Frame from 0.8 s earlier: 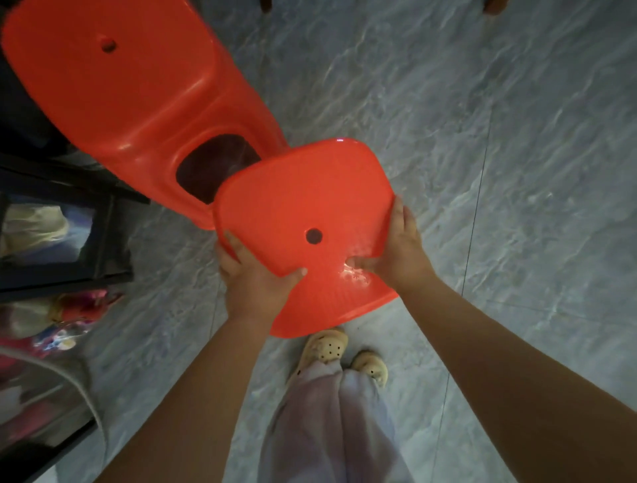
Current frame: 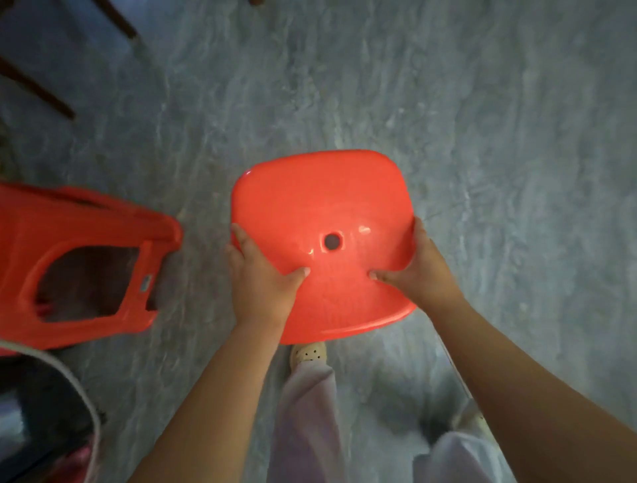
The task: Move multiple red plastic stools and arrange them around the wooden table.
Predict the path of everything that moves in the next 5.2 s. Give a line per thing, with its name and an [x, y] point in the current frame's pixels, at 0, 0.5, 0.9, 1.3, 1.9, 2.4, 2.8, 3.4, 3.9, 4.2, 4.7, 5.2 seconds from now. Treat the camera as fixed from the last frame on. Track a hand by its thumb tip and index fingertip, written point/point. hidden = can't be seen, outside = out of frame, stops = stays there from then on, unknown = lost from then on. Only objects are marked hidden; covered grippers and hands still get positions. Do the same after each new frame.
red plastic stool: [326, 244] [560, 305] outside outside outside stops
red plastic stool: [70, 264] [70, 264] [70, 264] [70, 264] [70, 264] [70, 264] [70, 264] [70, 264] [70, 264] [122, 242] [133, 240] [212, 156]
left hand: [308, 267]/[232, 223] outside/[628, 260] outside outside outside outside [504, 226]/[444, 155] outside outside outside outside outside
right hand: [367, 274]/[414, 214] outside outside outside outside outside [558, 217]/[587, 169] [10, 168]/[23, 107] outside outside outside outside

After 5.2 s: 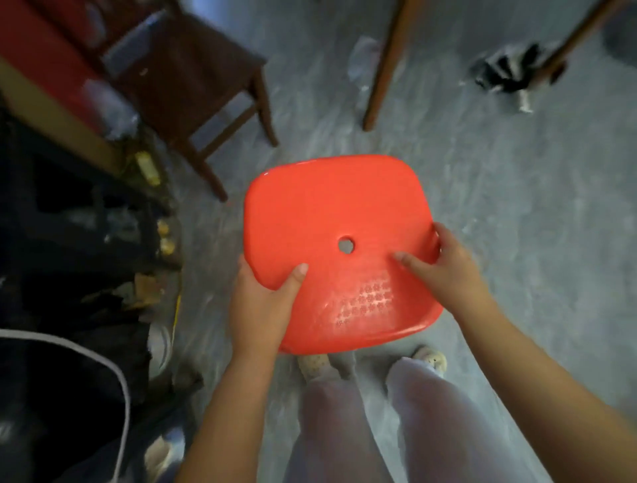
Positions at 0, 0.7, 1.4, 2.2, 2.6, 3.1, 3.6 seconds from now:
red plastic stool: [342, 251] outside outside outside outside outside outside
left hand: [304, 265]/[264, 247] outside outside unknown
right hand: [394, 252]/[424, 221] outside outside unknown

